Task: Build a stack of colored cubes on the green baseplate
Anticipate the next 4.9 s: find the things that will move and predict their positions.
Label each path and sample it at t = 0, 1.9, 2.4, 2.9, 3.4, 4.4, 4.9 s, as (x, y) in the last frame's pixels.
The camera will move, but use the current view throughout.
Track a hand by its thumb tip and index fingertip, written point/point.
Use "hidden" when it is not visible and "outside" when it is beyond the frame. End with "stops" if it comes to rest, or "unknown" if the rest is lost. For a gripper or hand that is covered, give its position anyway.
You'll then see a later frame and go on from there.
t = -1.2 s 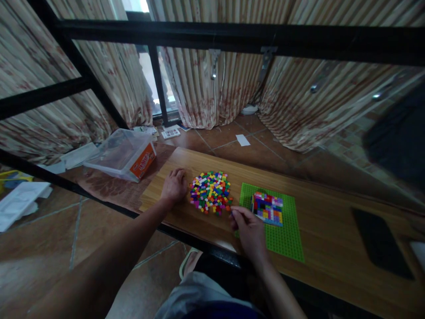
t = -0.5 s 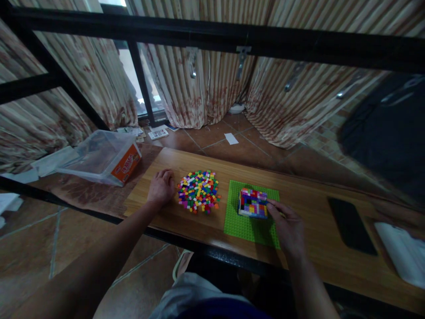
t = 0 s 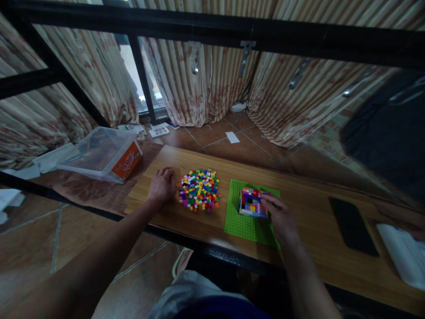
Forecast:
blue brick: hidden hidden hidden hidden (192, 184) (202, 189) (273, 206)

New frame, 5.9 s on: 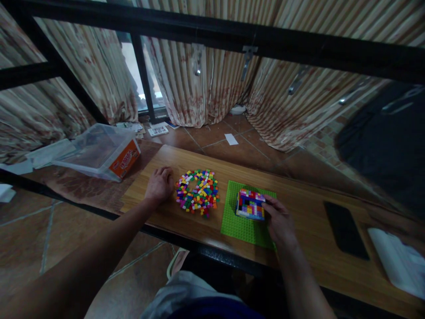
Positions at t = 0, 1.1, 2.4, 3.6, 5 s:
right hand: (262, 203)/(264, 197) (215, 200)/(211, 198) (211, 197)/(208, 197) (209, 198)/(209, 198) (209, 193)/(205, 194)

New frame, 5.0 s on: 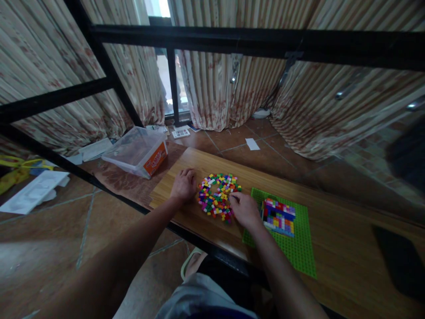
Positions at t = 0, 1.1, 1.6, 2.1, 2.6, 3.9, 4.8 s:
small dark brick: (230, 197) (279, 214) (268, 209) (267, 208) (266, 208) hidden hidden
right hand: (232, 197)/(227, 198) (279, 216)/(279, 213) (268, 211)/(267, 207) (268, 210)/(267, 208) (266, 208)/(266, 208) (247, 194)/(240, 194) (248, 201)/(248, 200)

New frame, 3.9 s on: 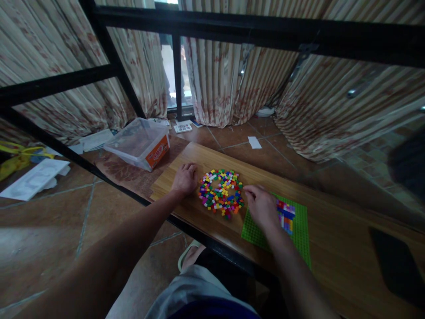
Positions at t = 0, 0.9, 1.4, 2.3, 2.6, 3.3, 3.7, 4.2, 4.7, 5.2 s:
small red brick: hidden (249, 194) (274, 212) (273, 210) (275, 210) (273, 205) (272, 206) hidden hidden hidden
right hand: (248, 191)/(241, 190) (249, 198)/(248, 197) (274, 214)/(275, 214) (273, 210)/(270, 212) (276, 210)/(273, 212) (275, 206)/(271, 209) (274, 206)/(271, 208) (258, 215)/(255, 213) (232, 202)/(226, 198) (231, 202)/(230, 201)

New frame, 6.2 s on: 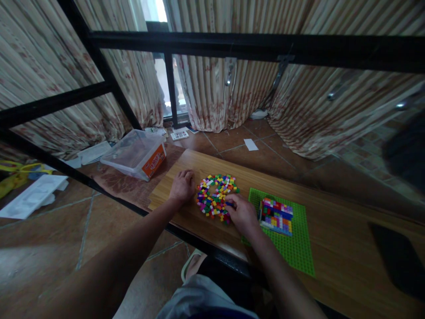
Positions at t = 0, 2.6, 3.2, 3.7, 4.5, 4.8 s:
long blue brick: (229, 203) (277, 211) (276, 211) hidden hidden hidden
right hand: (227, 206)/(224, 201) (275, 210)/(277, 208) (292, 209)/(289, 209) (237, 192)/(239, 192) (231, 202)/(228, 201) (224, 197)/(221, 199)

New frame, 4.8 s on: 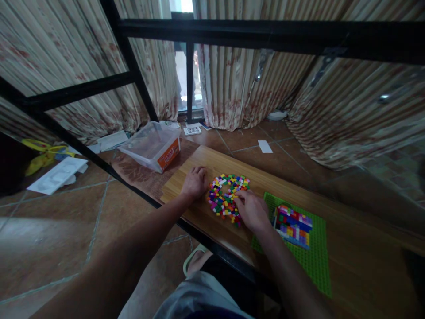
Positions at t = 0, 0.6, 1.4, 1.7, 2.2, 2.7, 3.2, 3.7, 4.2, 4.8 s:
small lilac brick: hidden hidden hidden (235, 211) (237, 211) (305, 230) (300, 224) (299, 224) (303, 227) hidden
right hand: (237, 198)/(233, 200) (250, 186)/(238, 178) (245, 198)/(238, 195) (237, 215)/(232, 210) (240, 215)/(236, 215) (306, 231)/(302, 229) (301, 226)/(299, 223) (298, 224)/(301, 220) (306, 228)/(308, 224) (260, 213)/(250, 211)

